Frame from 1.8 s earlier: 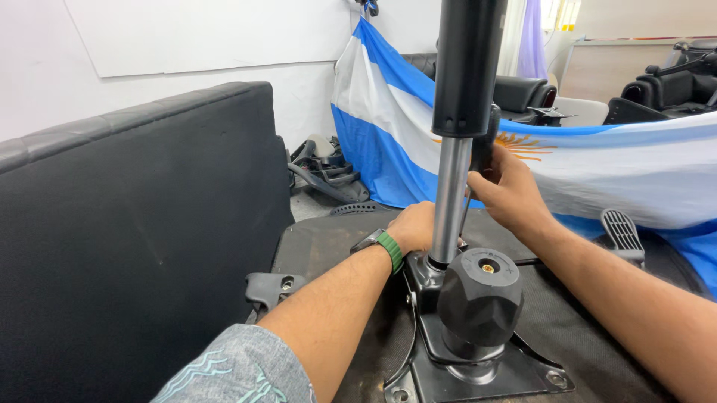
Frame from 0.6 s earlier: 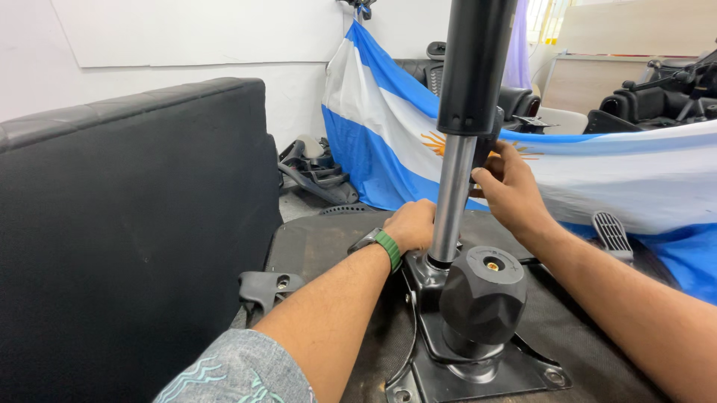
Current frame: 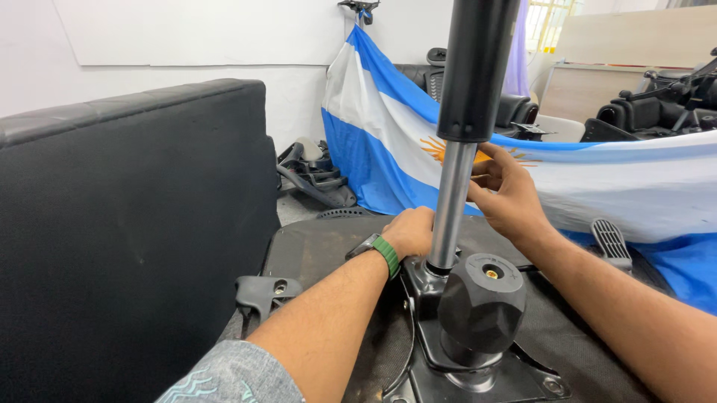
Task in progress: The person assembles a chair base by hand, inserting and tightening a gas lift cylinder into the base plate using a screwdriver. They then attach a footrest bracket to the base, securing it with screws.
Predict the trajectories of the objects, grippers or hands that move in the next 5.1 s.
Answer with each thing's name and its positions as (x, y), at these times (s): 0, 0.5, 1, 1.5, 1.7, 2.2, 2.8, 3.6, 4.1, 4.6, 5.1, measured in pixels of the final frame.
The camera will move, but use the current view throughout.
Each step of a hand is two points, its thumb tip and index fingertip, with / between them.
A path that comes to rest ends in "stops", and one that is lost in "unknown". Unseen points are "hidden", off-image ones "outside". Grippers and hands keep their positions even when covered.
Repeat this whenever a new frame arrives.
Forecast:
right hand: (461, 180)/(473, 143) (456, 179)/(462, 150) (459, 174)/(468, 144) (462, 173)/(466, 144) (461, 174)/(468, 151) (462, 173)/(463, 149) (459, 173)/(463, 145) (460, 176)/(465, 148) (464, 174)/(468, 147) (456, 179)/(459, 158) (459, 174)/(463, 160)

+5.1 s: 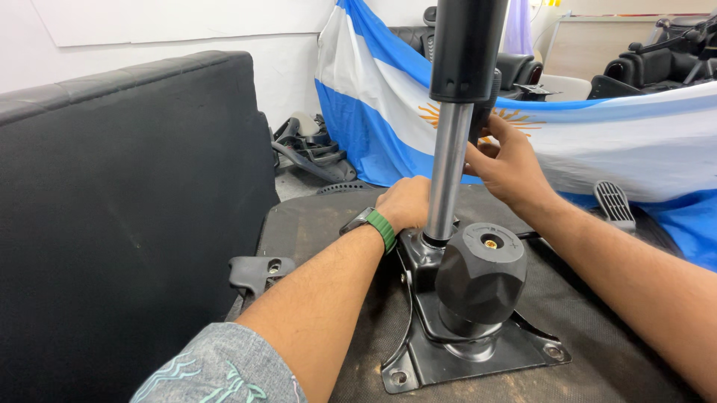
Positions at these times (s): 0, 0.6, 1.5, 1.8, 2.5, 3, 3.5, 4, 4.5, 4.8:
black-handled screwdriver: (478, 123) (475, 116) (475, 115) (475, 120) (475, 131) (472, 132) (470, 133) (467, 133) (469, 135) (500, 118)
left hand: (447, 214)/(435, 200) (449, 215)/(436, 200) (448, 211)/(435, 201) (448, 212)/(437, 200) (460, 200)/(443, 195) (455, 206)/(457, 198) (454, 204)/(449, 199) (456, 209)/(445, 200) (452, 220)/(443, 209) (448, 221)/(438, 216)
right hand: (458, 141)/(462, 127) (458, 142)/(464, 119) (460, 140)/(457, 135) (450, 162)/(456, 143) (453, 164)/(455, 158) (451, 169)/(450, 149) (449, 167)/(449, 158) (451, 168)/(457, 170) (456, 167)/(457, 136) (473, 146)/(482, 123)

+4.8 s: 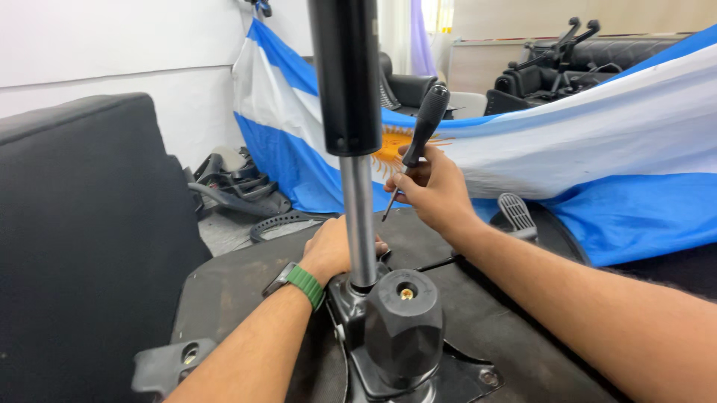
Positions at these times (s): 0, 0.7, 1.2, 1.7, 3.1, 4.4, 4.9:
black-handled screwdriver: (417, 148) (448, 175) (450, 184) (447, 181) (429, 179) (399, 205) (395, 208)
small metal screw: hidden hidden hidden (383, 250) (388, 222) (387, 226) (388, 232)
left hand: (385, 252)/(376, 246) (383, 255)/(372, 249) (384, 253)/(377, 247) (383, 251)/(376, 248) (396, 231)/(381, 226) (396, 238)/(378, 223) (399, 246)/(374, 241)
right hand: (396, 176)/(402, 153) (424, 200)/(429, 183) (427, 209)/(430, 191) (424, 204)/(429, 190) (410, 206)/(407, 202) (398, 225)/(392, 218) (396, 231)/(394, 229)

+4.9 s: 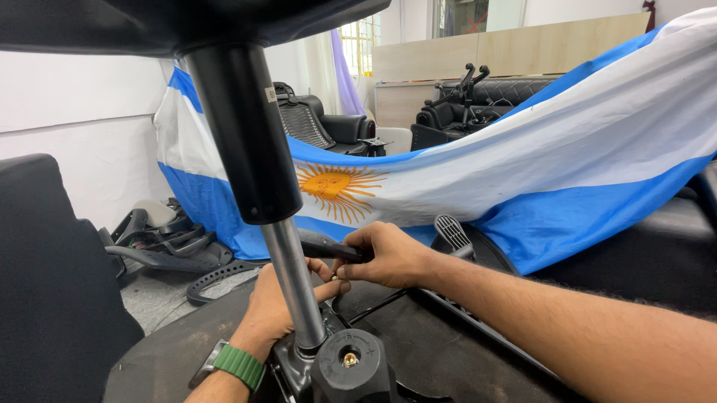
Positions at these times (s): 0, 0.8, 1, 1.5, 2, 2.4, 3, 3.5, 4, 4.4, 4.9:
black-handled screwdriver: (339, 251) (337, 264) (339, 260) (338, 261) (351, 243) (419, 298) (452, 323) (439, 327) (439, 334) (451, 299) (432, 271)
left hand: (348, 290)/(323, 287) (344, 299)/(321, 290) (343, 299)/(329, 289) (339, 293)/(333, 279) (324, 263)/(322, 272) (266, 263)/(292, 277) (284, 297)/(293, 313) (320, 323)/(356, 355) (303, 326)/(335, 320) (342, 316)/(372, 308) (403, 300)/(399, 269)
right hand: (343, 276)/(341, 273) (342, 289)/(339, 281) (344, 284)/(344, 277) (343, 286)/(343, 278) (346, 258)/(350, 245) (390, 258)/(385, 244) (420, 310)/(411, 305) (444, 354)/(424, 354) (444, 361)/(432, 351) (421, 331)/(427, 336) (410, 309)/(407, 298)

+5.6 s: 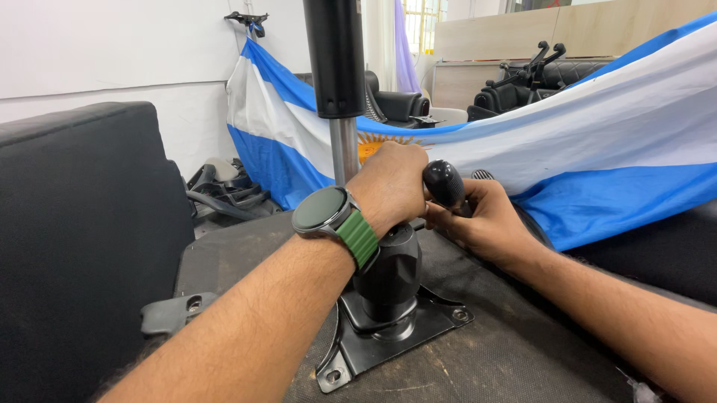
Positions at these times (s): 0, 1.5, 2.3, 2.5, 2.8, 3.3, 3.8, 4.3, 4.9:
black-handled screwdriver: (448, 190) (446, 195) (452, 192) (456, 189) (464, 190) (453, 196) (450, 202) (436, 227) (432, 222)
left hand: (421, 204)/(414, 182) (421, 207)/(421, 192) (425, 199)/(428, 178) (433, 180)/(438, 164) (439, 139)/(437, 133) (293, 113)/(296, 114) (355, 186)/(353, 194) (392, 223)/(391, 225) (387, 232)/(388, 230)
right hand: (427, 210)/(425, 209) (425, 209)/(424, 210) (431, 212)/(430, 209) (431, 209)/(433, 208) (434, 205)/(436, 206) (428, 210)/(441, 217) (428, 218)/(436, 220) (434, 235)/(419, 209) (432, 229)/(417, 203)

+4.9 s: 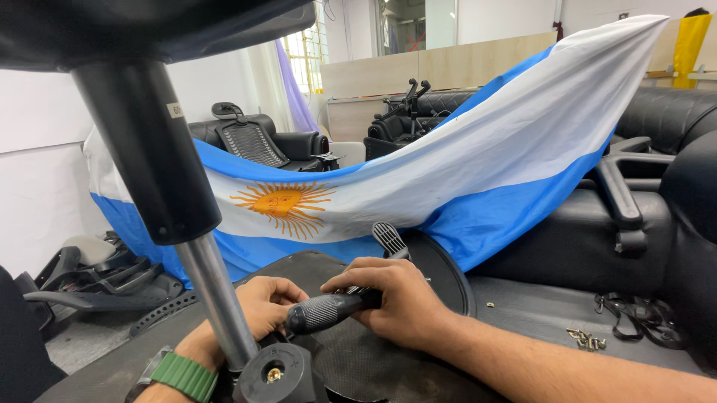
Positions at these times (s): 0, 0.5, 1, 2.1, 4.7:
black-handled screwdriver: (347, 306) (344, 290) (377, 259) (606, 269) hidden
left hand: (304, 313)/(306, 308) (288, 283)/(285, 278) (179, 264)/(184, 258) (568, 280)/(554, 270) (329, 361)/(181, 335)
right hand: (350, 313)/(326, 288) (345, 305)/(324, 280) (359, 285)/(364, 270) (557, 273)/(542, 261) unknown

